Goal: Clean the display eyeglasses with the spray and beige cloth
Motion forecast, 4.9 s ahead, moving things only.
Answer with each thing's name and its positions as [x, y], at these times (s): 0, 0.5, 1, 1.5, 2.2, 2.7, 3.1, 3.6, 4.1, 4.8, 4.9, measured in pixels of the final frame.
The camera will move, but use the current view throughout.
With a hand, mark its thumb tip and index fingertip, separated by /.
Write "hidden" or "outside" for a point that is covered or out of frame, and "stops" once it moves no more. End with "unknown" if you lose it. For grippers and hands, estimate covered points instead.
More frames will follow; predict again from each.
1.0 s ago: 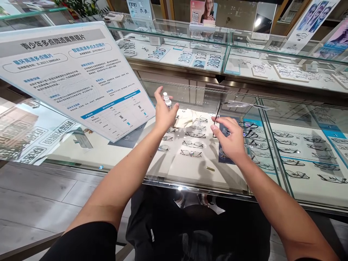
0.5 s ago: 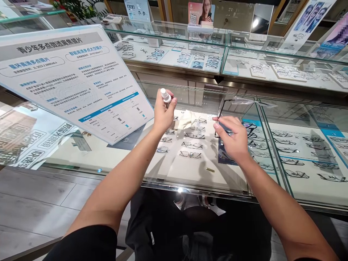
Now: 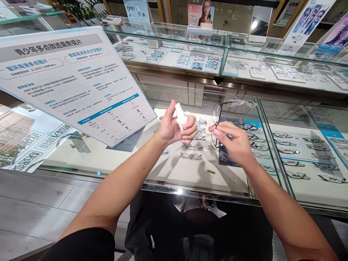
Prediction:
small white spray bottle: [181, 118] [196, 129] [199, 133] [180, 111] [166, 103] [166, 106] stops
thin black-framed eyeglasses: [216, 125] [211, 130] [218, 122] [221, 120] [221, 121] [220, 121] [218, 122] [215, 124] [209, 132] [208, 134] [207, 134]
beige cleaning cloth: [187, 121] [187, 121] [187, 121] [187, 121] [187, 121] [187, 122] [189, 118] [197, 120] [203, 123] [202, 128] [201, 129]
left hand: [171, 94]/[183, 127] [201, 120]/[197, 135] [205, 126]/[198, 140] [184, 103]/[185, 116] [173, 108]/[168, 101] [196, 124]/[191, 118] [191, 118]/[189, 119] [198, 115]/[199, 111] [203, 122]/[207, 117] [205, 122]/[206, 134] [203, 118]/[205, 133]
right hand: [214, 131]/[207, 132] [210, 135]/[203, 139] [218, 127]/[209, 129] [221, 124]/[213, 126] [220, 124]/[213, 128] [219, 124]/[212, 126] [218, 125]/[212, 129] [216, 128]/[208, 132] [208, 135]/[201, 141] [203, 139]/[199, 147] [204, 138]/[199, 146]

